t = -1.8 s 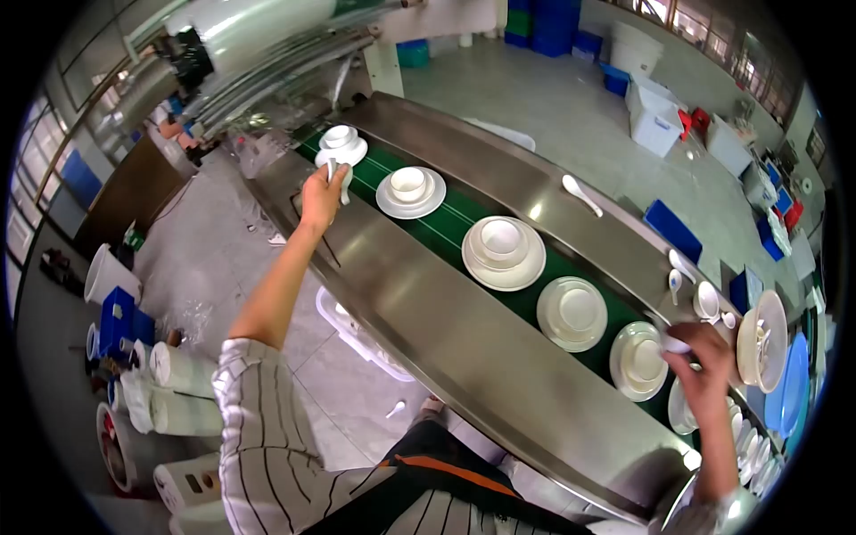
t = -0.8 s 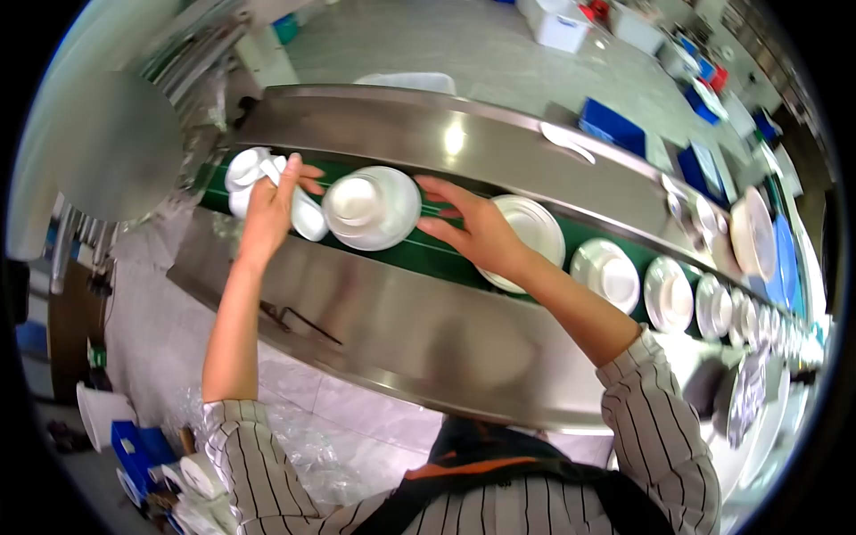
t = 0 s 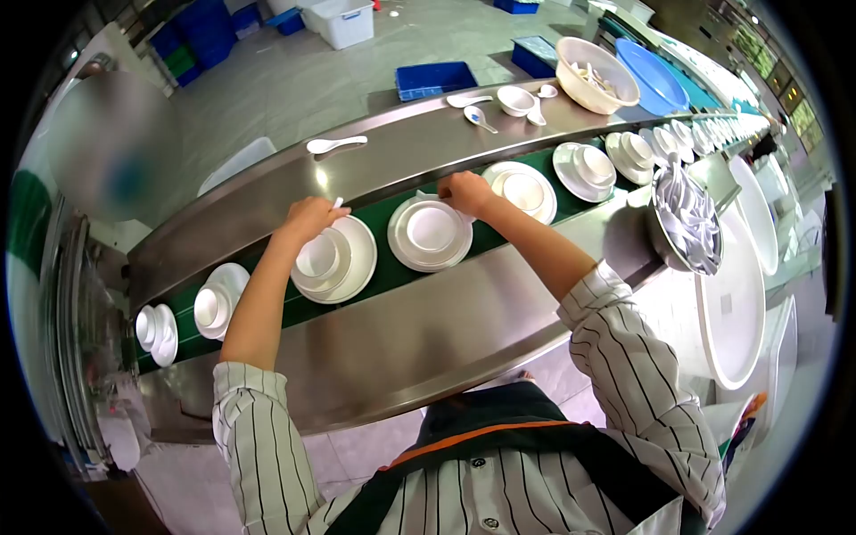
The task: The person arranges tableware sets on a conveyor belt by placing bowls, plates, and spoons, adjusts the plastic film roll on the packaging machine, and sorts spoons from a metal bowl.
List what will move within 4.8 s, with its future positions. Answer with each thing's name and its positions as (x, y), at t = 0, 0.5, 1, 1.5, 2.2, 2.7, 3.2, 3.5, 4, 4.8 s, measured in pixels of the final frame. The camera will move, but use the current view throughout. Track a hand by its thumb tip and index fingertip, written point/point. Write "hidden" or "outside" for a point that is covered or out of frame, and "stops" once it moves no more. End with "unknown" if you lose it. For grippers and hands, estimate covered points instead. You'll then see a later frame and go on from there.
white ceramic spoon: hidden hidden hidden (681, 146) (667, 163) stops
second handful of white spoons: hidden hidden hidden hidden hidden (693, 172) (636, 181) (516, 244) (486, 230) (634, 194)
white ceramic spoon: hidden hidden hidden hidden hidden (685, 173) (678, 163) (659, 157) stops
left hand: (348, 213)/(325, 223) (569, 222)/(567, 202) (662, 176)/(656, 172) (602, 132)/(596, 142) (664, 157)/(652, 154) (694, 179)/(693, 169) (630, 148)/(624, 156) (508, 220)/(505, 230) (486, 200)/(464, 209) (632, 167)/(629, 180)
right hand: (442, 201)/(443, 199) (680, 192)/(676, 179) (681, 164)/(668, 153) (685, 142)/(679, 141) (701, 156)/(690, 156) (695, 190)/(695, 180) (684, 165)/(681, 167) (667, 158)/(663, 154) (683, 161)/(678, 150) (713, 193)/(706, 182)

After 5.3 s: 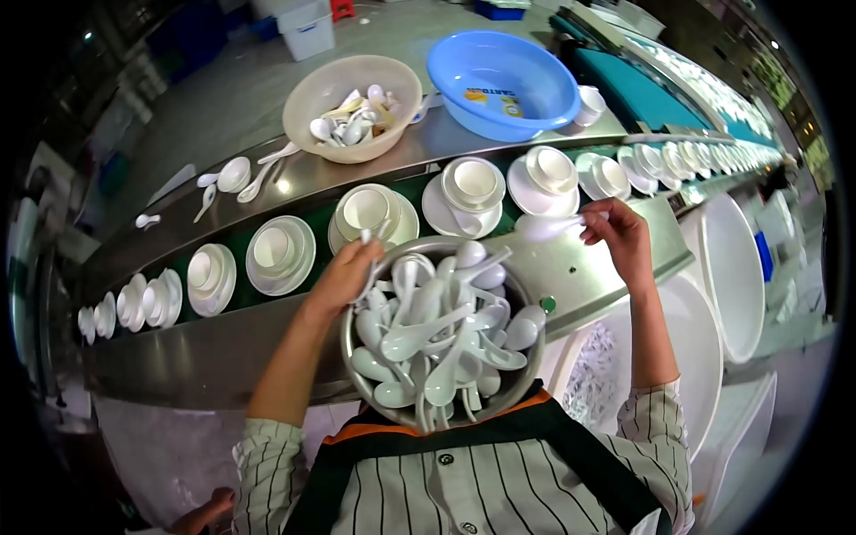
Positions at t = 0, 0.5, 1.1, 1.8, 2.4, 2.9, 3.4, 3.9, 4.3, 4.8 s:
metal bowl of spoons: (443, 332) (523, 302) (530, 307) (530, 303) (530, 303) (530, 303) (530, 303) (530, 298) (522, 305) (520, 305)
large white tub with spoons: (629, 368) (629, 368) (629, 368) (629, 368) (629, 368) (629, 368) (629, 368) (629, 368) (629, 368) (622, 450)
second handful of white spoons: (369, 261) (461, 246) (466, 239) (475, 153) (493, 169) (526, 154) hidden hidden hidden hidden
white ceramic spoon: (548, 226) (544, 202) hidden hidden hidden hidden hidden hidden hidden hidden
white ceramic spoon: hidden hidden (550, 235) (567, 197) (554, 200) stops
white ceramic spoon: hidden hidden hidden hidden (546, 242) (621, 190) (619, 192) (619, 192) hidden hidden
white ceramic spoon: hidden hidden hidden hidden hidden hidden (649, 156) (664, 186) hidden hidden
left hand: (373, 241)/(380, 260) (464, 225)/(468, 233) (472, 216)/(475, 235) (477, 165)/(467, 162) (494, 173)/(476, 175) (548, 140)/(529, 147) (587, 153)/(576, 157) (457, 268)/(450, 262) (449, 317)/(452, 299) (439, 359)/(448, 330)
right hand: (588, 217)/(583, 213) (558, 208)/(556, 199) (579, 246)/(574, 235) (583, 206)/(575, 201) (565, 243)/(556, 223) (624, 200)/(625, 191) (656, 165)/(652, 165) (664, 186)/(668, 184) (640, 358)/(641, 350) (509, 473)/(521, 469)

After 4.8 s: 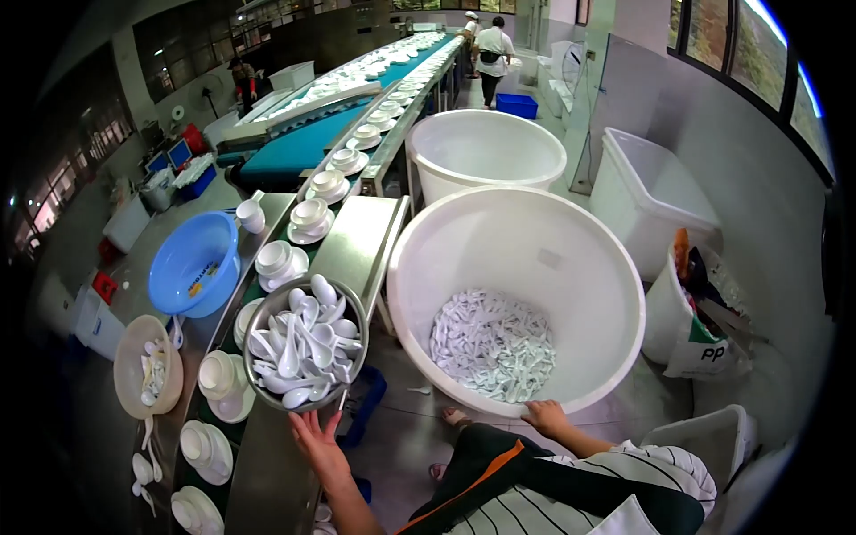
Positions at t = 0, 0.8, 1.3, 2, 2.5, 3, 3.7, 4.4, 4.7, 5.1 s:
metal bowl of spoons: (306, 344) (306, 344) (306, 344) (306, 344) (306, 344) (305, 343) (344, 277) (349, 246) stops
large white tub with spoons: (515, 301) (536, 293) (569, 265) (458, 220) stops
white ceramic spoon: hidden hidden hidden hidden hidden hidden (346, 227) (358, 207) (335, 150) (353, 170)
left hand: (290, 417)/(294, 404) (428, 361)/(411, 362) (519, 388)/(508, 390) (532, 399)/(520, 394) (356, 409)/(370, 411) (227, 356)/(231, 347) (282, 282)/(286, 288) (312, 241)/(298, 239) (315, 247)/(303, 243) (316, 240)/(310, 241)
right hand: (522, 418)/(526, 405) (628, 338)/(641, 339) (641, 285)/(649, 283) (562, 354)/(567, 343) (402, 309)/(400, 294) (324, 263)/(319, 260) (344, 215)/(337, 219) (366, 204)/(354, 200) (343, 148)/(341, 149) (356, 174)/(357, 172)

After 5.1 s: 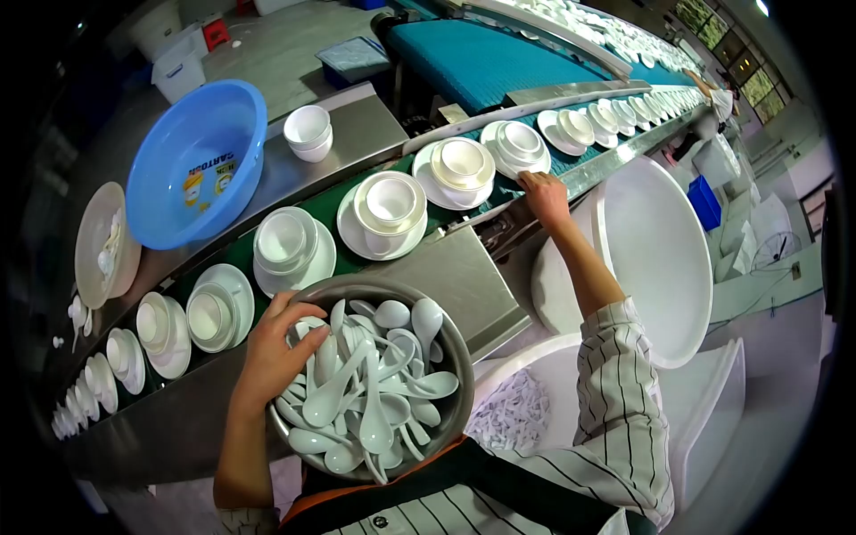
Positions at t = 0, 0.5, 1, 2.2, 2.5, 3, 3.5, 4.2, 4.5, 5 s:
metal bowl of spoons: (370, 377) (369, 379) (354, 394) (353, 395) (353, 395) (353, 395) (353, 395) (353, 395) (353, 395) (363, 398)
third handful of white spoons: hidden hidden hidden (374, 362) (356, 344) (408, 389) (354, 380) (320, 394) (356, 407) (386, 335)
left hand: (325, 335)/(320, 317) (346, 362)/(329, 321) (372, 373)/(347, 333) (358, 380)/(354, 347) (336, 403)/(321, 394) (360, 405)/(347, 392) (331, 412)/(320, 400) (309, 421)/(300, 415) (332, 437)/(324, 419) (358, 318)/(349, 288)
right hand: (520, 182)/(524, 179) (469, 203)/(472, 174) (427, 349)/(388, 310) (407, 367)/(371, 337) (371, 341)/(362, 300) (441, 384)/(426, 364) (413, 376)/(395, 362) (349, 385)/(361, 371) (389, 424)/(364, 393) (450, 358)/(452, 331)

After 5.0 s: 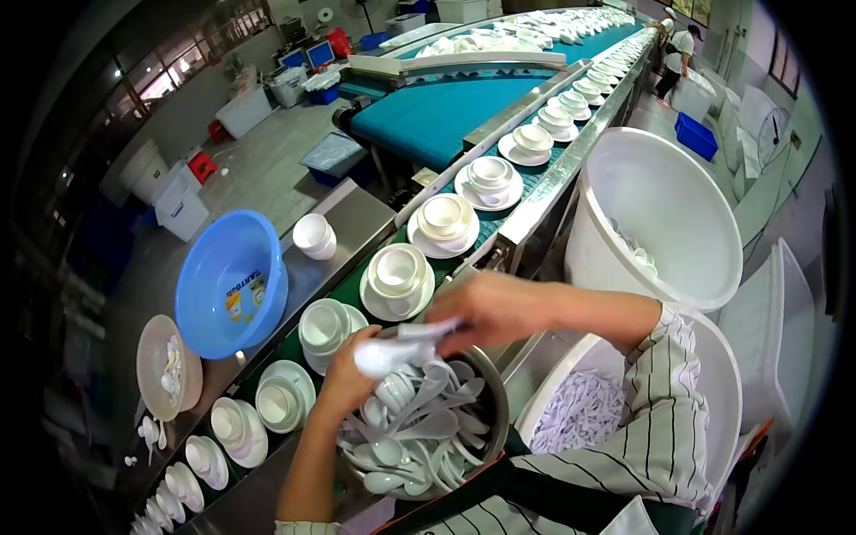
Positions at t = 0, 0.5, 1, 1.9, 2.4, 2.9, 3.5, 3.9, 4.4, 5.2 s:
metal bowl of spoons: (420, 421) (418, 410) (418, 406) (403, 404) (362, 464) (370, 465) (376, 471) (355, 502) (362, 480) (364, 484)
third handful of white spoons: (399, 349) (528, 148) hidden hidden hidden hidden hidden hidden hidden hidden
left hand: (390, 353)/(378, 334) (387, 349)/(375, 343) (380, 351)/(369, 345) (337, 431)/(349, 411) (306, 475)/(322, 466) (307, 476)/(324, 469) (305, 477)/(319, 464) (295, 496)/(288, 477) (320, 468)/(320, 466) (331, 465)/(321, 454)
right hand: (449, 353)/(445, 334) (529, 156)/(532, 159) (511, 150)/(512, 150) (395, 393)/(380, 379) (347, 462)/(346, 441) (357, 449)/(339, 435) (360, 458)/(356, 449) (349, 459)/(351, 451) (346, 452)/(354, 449) (346, 471)/(324, 441)

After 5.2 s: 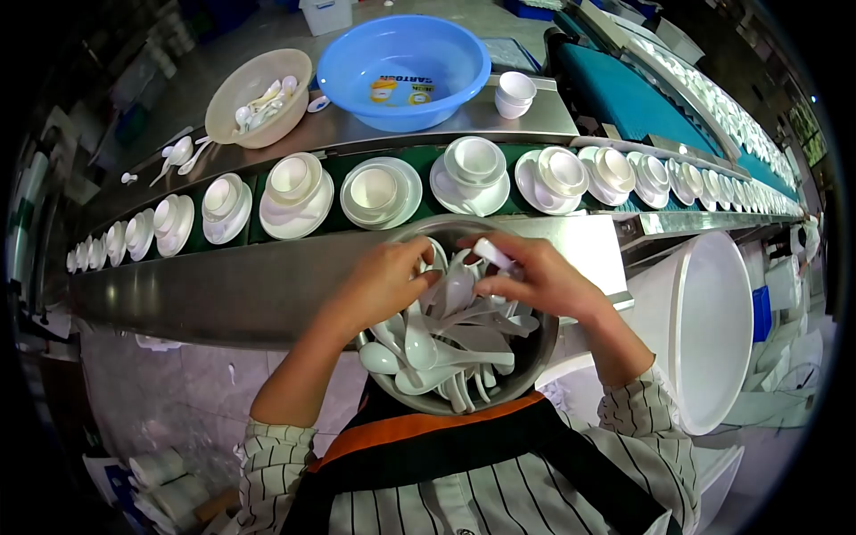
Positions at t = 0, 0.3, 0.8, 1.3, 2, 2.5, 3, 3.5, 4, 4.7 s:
bunch of white ceramic spoons: (495, 257) (489, 269) (467, 307) (493, 310) (471, 262) (517, 250) (554, 302) (612, 292) (685, 252) (680, 242)
small bunch of white ceramic spoons: hidden hidden hidden (396, 308) (431, 262) (369, 250) (515, 306) (589, 280) (647, 219) (658, 244)
left hand: (432, 277)/(425, 261) (404, 285)/(397, 252) (429, 350)/(404, 324) (410, 294)/(411, 295) (416, 289)/(414, 278) (372, 220)/(382, 219) (496, 318)/(518, 300) (581, 299)/(588, 291) (657, 216)/(649, 217) (666, 260)/(656, 254)
right hand: (478, 287)/(471, 244) (479, 305)/(486, 272) (473, 341)/(469, 303) (497, 332)/(492, 310) (482, 286)/(471, 263) (492, 261)/(493, 247) (563, 312)/(552, 294) (622, 294)/(616, 277) (682, 264)/(676, 255) (677, 257)/(668, 247)

